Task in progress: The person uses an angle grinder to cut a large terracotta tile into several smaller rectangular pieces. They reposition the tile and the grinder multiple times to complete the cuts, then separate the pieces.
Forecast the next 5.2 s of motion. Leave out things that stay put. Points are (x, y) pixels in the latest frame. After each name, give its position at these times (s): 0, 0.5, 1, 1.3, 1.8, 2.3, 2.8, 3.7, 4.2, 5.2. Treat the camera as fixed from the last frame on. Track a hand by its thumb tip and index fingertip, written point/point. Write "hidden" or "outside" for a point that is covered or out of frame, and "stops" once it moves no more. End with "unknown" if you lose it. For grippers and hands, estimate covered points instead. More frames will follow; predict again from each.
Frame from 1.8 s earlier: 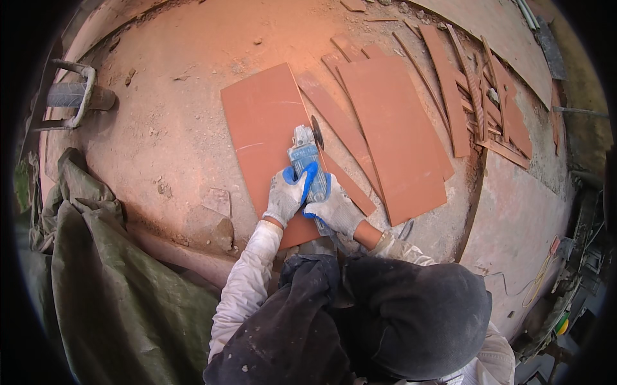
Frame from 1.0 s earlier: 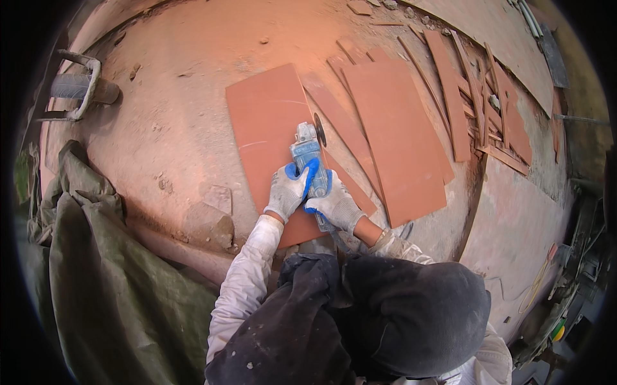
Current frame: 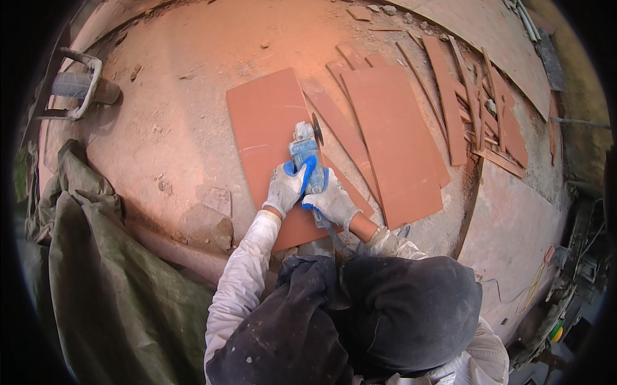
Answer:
blue angle grinder: (306, 157) (305, 153) (306, 158) (306, 162) (309, 164) (309, 165) (309, 159) (308, 150) (307, 148) (304, 139)
left hand: (311, 162)/(304, 170) (310, 156)/(305, 169) (311, 161)/(304, 174) (311, 166)/(306, 178) (312, 170)/(307, 179) (314, 170)/(306, 180) (313, 164)/(306, 175) (312, 156)/(302, 168) (312, 154)/(301, 166) (308, 144)/(299, 156)
right hand: (303, 200)/(317, 177) (304, 195)/(318, 173) (304, 202)/(317, 178) (308, 206)/(319, 179) (309, 208)/(320, 183) (308, 209)/(315, 185) (309, 202)/(318, 179) (309, 193)/(316, 170) (308, 191)/(314, 167) (303, 179)/(312, 161)

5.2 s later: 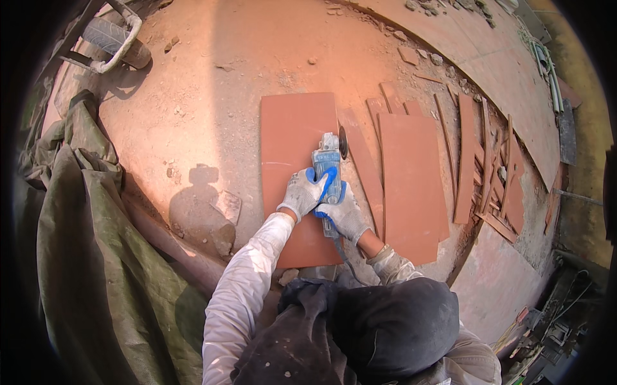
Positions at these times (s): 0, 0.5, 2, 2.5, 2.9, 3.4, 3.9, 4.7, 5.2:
blue angle grinder: (327, 167) (327, 162) (325, 168) (325, 164) (324, 163) (325, 161) (326, 159) (326, 153) (325, 149)
left hand: (330, 173)/(317, 181) (329, 168)/(317, 176) (329, 173)/(317, 184) (327, 168)/(318, 179) (328, 168)/(316, 180) (327, 165)/(315, 178) (330, 164)/(315, 177) (329, 157)/(314, 172) (327, 154)/(314, 165)
right hand: (317, 206)/(328, 189) (316, 203)/(327, 183) (315, 208)/(327, 190) (316, 204)/(327, 185) (315, 203)/(325, 185) (317, 201)/(328, 183) (315, 200)/(325, 182) (317, 192)/(325, 177) (315, 186)/(321, 175)

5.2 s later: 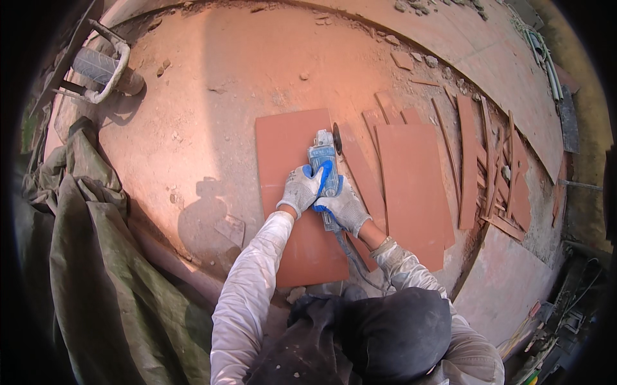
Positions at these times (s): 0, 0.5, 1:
left hand: (326, 167)/(314, 178) (324, 162)/(312, 175) (326, 155)/(313, 170)
right hand: (316, 201)/(321, 188) (316, 196)/(323, 183) (315, 189)/(322, 172)

